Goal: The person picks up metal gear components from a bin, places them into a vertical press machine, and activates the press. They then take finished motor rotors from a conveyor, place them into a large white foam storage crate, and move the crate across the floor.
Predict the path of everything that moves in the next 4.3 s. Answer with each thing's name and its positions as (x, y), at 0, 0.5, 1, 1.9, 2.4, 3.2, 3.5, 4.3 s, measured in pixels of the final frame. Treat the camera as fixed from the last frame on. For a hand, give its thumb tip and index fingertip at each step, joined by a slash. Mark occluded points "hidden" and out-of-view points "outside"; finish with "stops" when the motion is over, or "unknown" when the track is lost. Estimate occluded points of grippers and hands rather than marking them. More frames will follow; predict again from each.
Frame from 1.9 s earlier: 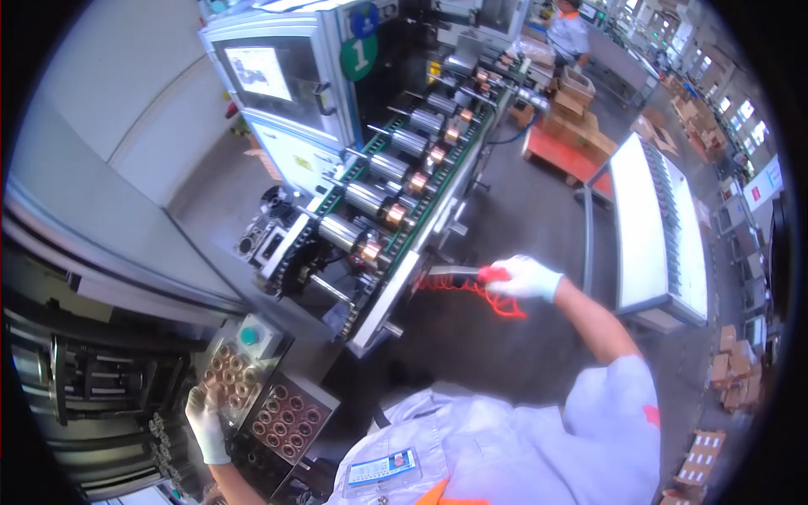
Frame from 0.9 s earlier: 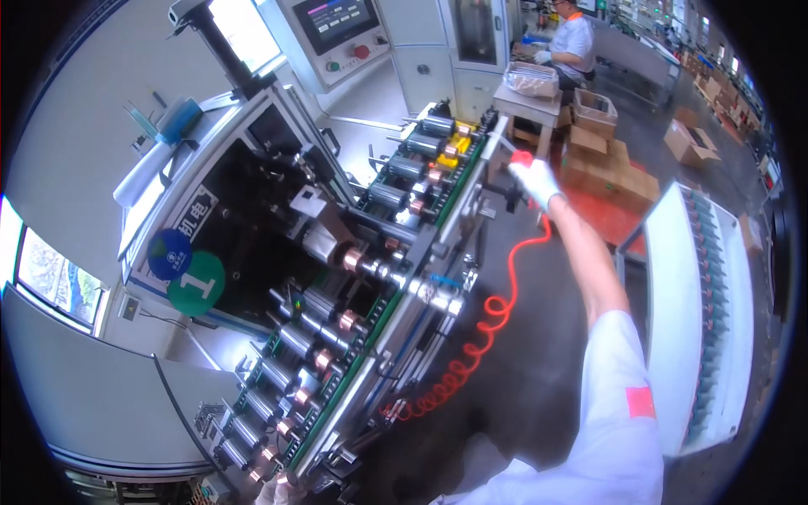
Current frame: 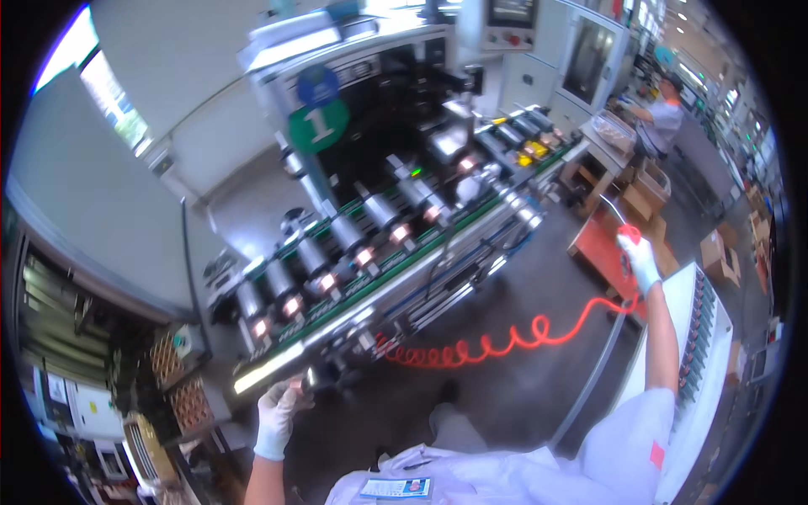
red air blow gun with coiled hose: (627, 234) (455, 304) (350, 345) (336, 359) stops
copper commutator ring: (297, 385) (232, 466) (197, 441) (137, 416) (136, 422) hidden hidden (124, 321)
assembled motor rotor: hidden hidden hidden (113, 318) (122, 304) (198, 326) (250, 304) (173, 343)
left hand: (292, 389)/(300, 386) (229, 468)/(240, 461) (198, 446)/(207, 438) (140, 421)/(146, 414) (143, 429)/(147, 426) (134, 316)/(133, 315) (138, 315)/(136, 312) (117, 353)/(110, 342)
right hand: (620, 236)/(620, 247) (449, 309)/(461, 318) (358, 351)/(361, 335) (132, 352)/(130, 327) (125, 313)/(130, 294) (205, 336)/(223, 316) (246, 312)/(277, 293) (144, 386)/(139, 375)

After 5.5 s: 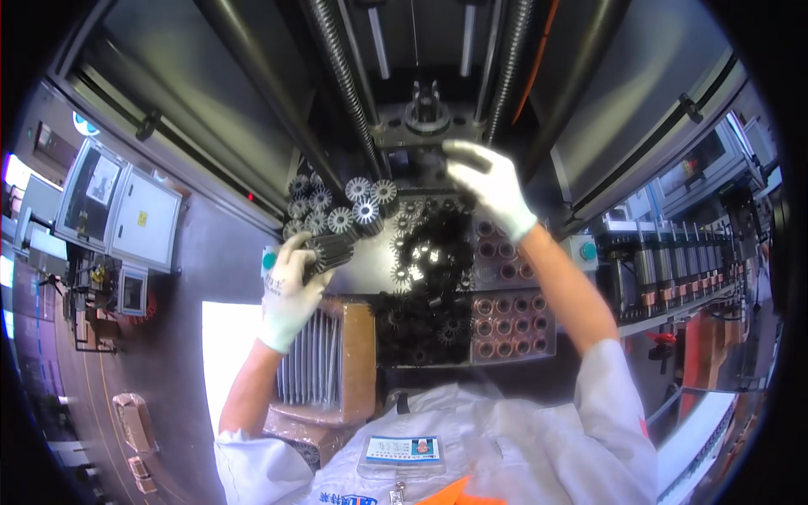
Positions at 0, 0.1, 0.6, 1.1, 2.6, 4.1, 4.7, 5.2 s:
black plastic star-shaped end cap: (436, 164) (430, 127) (422, 117) hidden hidden hidden hidden hidden
slotted steel rotor core: (328, 251) (336, 245) (369, 187) (427, 99) (427, 127) stops
black plastic star-shaped end cap: hidden hidden hidden hidden (443, 193) (430, 118) stops
steel shaft: hidden hidden hidden hidden (319, 332) (419, 36) stops
left hand: (326, 275)/(312, 263) (336, 268)/(319, 254) (372, 207)/(355, 192) (431, 110)/(420, 91) (330, 335)/(321, 324) (443, 28)/(440, 42) (423, 49)/(393, 28) (533, 372)/(532, 352)
right hand: (453, 169)/(445, 148) (449, 130)/(443, 111) (436, 112)/(425, 101) (456, 243)/(452, 229) (447, 194)/(443, 185) (585, 334)/(583, 325) (613, 265)/(624, 239) (576, 257)/(573, 232)

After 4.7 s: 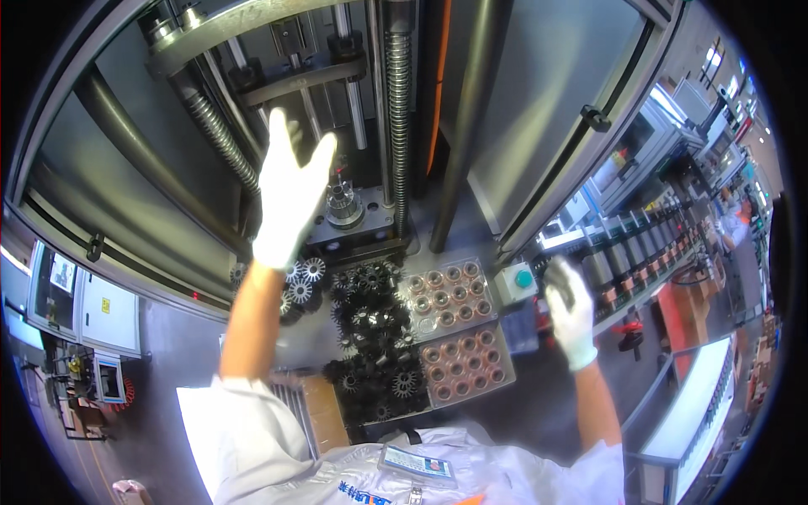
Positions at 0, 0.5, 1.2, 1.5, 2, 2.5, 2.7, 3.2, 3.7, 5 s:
bunch of four finished rotors: hidden hidden hidden (702, 218) (702, 218) (702, 218) (702, 218) (692, 217) (702, 213) (738, 334)
left hand: (317, 135)/(288, 117) (495, 404)/(490, 386) (616, 397)/(607, 390) (679, 379)/(675, 376) (706, 312)/(697, 299) (705, 223)/(688, 217) (692, 212)/(675, 210) (688, 215)/(683, 218) (702, 214)/(695, 214) (743, 341)/(732, 341)
right hand: (549, 290)/(556, 262) (515, 287)/(507, 265) (603, 391)/(598, 384) (643, 407)/(639, 407) (676, 343)/(672, 344) (716, 251)/(712, 244) (714, 223)/(710, 217) (697, 208)/(692, 213) (704, 209)/(701, 213) (744, 311)/(735, 324)

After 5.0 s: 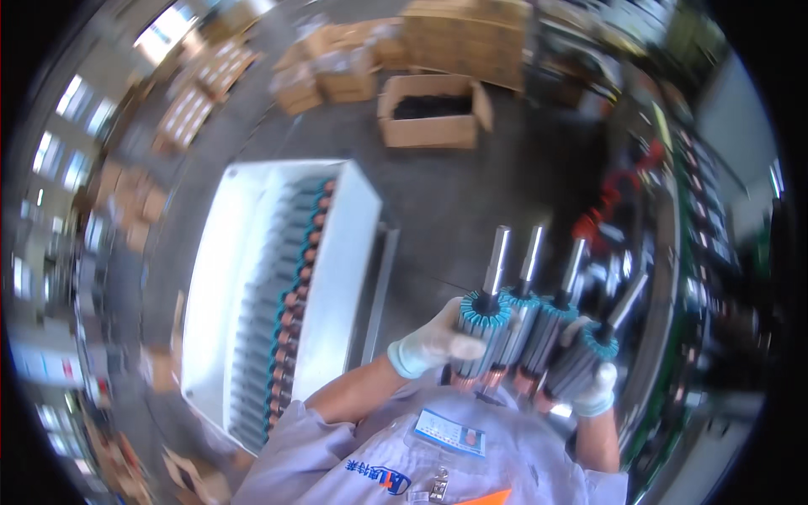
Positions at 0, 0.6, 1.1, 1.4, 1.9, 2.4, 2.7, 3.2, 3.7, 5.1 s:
bunch of four finished rotors: (528, 338) (277, 241) (278, 257) (287, 262) (282, 261) (279, 236) hidden hidden hidden hidden
assembled motor rotor: hidden hidden hidden hidden hidden hidden hidden hidden (677, 45) (696, 70)
left hand: (478, 354)/(510, 325) (262, 257)/(267, 248) (267, 263)/(272, 263) (267, 270)/(278, 292) (279, 272)/(271, 270) (263, 218)/(258, 212) (380, 160)/(386, 154) (500, 91)/(502, 94) (611, 63)/(616, 65) (660, 59)/(659, 60)
right hand: (602, 371)/(567, 339) (274, 219)/(276, 231) (268, 247)/(278, 252) (276, 242)/(288, 224) (276, 254)/(278, 246) (335, 183)/(332, 175) (444, 185)/(448, 186) (520, 139)/(521, 143) (586, 103)/(588, 110) (692, 77)/(701, 87)

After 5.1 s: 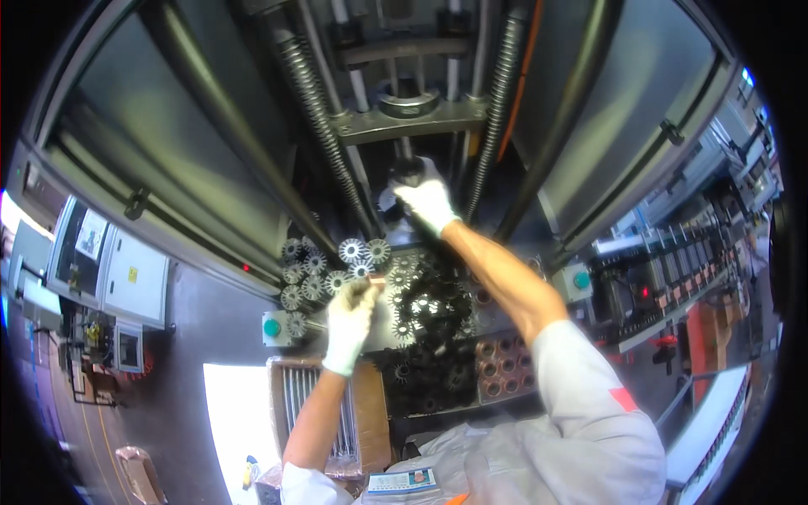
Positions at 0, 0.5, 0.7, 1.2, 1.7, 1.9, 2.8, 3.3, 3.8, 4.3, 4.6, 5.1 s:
copper commutator ring: (375, 283) (393, 246) (400, 232) (415, 203) (408, 212) (408, 212) hidden hidden hidden hidden hidden hidden
assembled motor rotor: (408, 170) (610, 293) (639, 270) (616, 287) (616, 287) (616, 287) (616, 287) hidden hidden hidden hidden hidden
slotted steel rotor core: (294, 324) (294, 324) (294, 324) (294, 324) (294, 324) (298, 333) (306, 341) (329, 295) (375, 220) (402, 158) (409, 177) (406, 187)
black plastic star-shaped end cap: hidden hidden hidden hidden hidden hidden (396, 321) (405, 184) (403, 175) hidden hidden hidden
left hand: (373, 290)/(371, 290) (408, 212)/(405, 208) (404, 210)/(402, 204) (419, 228)/(411, 205) (279, 326)/(272, 317) (291, 324)/(279, 309) (309, 356)/(302, 343) (336, 315)/(313, 311) (378, 237)/(358, 220) (405, 164)/(391, 144) (412, 186)/(403, 168) (320, 342)/(311, 330)
right hand: (390, 186)/(407, 163) (596, 303)/(611, 288) (624, 277)/(639, 270) (618, 303)/(624, 281) (435, 315)/(423, 293) (413, 327)/(403, 308) (413, 325)/(385, 314) (419, 186)/(416, 176) (417, 171)/(413, 155) (466, 296)/(459, 281) (454, 300)/(447, 281) (400, 317)/(397, 312)

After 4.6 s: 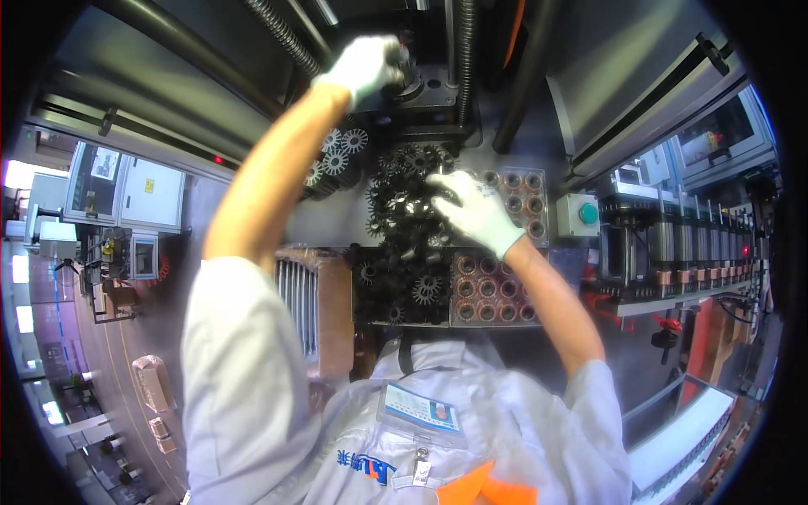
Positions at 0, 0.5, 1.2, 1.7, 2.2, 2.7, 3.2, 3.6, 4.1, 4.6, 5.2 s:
black plastic star-shaped end cap: hidden (376, 212) (414, 128) (402, 62) (393, 66) (393, 66) (393, 66) (393, 66) hidden hidden hidden
steel shaft: hidden hidden (297, 287) (295, 309) (349, 15) outside outside outside hidden hidden hidden
copper commutator ring: hidden hidden hidden hidden hidden hidden hidden (504, 218) (447, 315) (308, 459) (281, 474)
left hand: (404, 75)/(396, 57) (292, 233)/(286, 220) (306, 291)/(298, 283) (302, 317)/(303, 312) (377, 48)/(382, 49) outside (504, 245)/(507, 227) (509, 238)/(503, 225) (454, 330)/(442, 322) (313, 464)/(309, 459) (284, 475)/(282, 472)
right hand: (437, 203)/(433, 181) (382, 215)/(380, 209) (415, 130)/(410, 118) (415, 51)/(402, 42) (448, 107)/(434, 85) (581, 290)/(580, 274) (587, 233)/(583, 212) (579, 267)/(577, 252) (479, 267)/(466, 250) (284, 446)/(278, 456) (282, 456)/(271, 453)

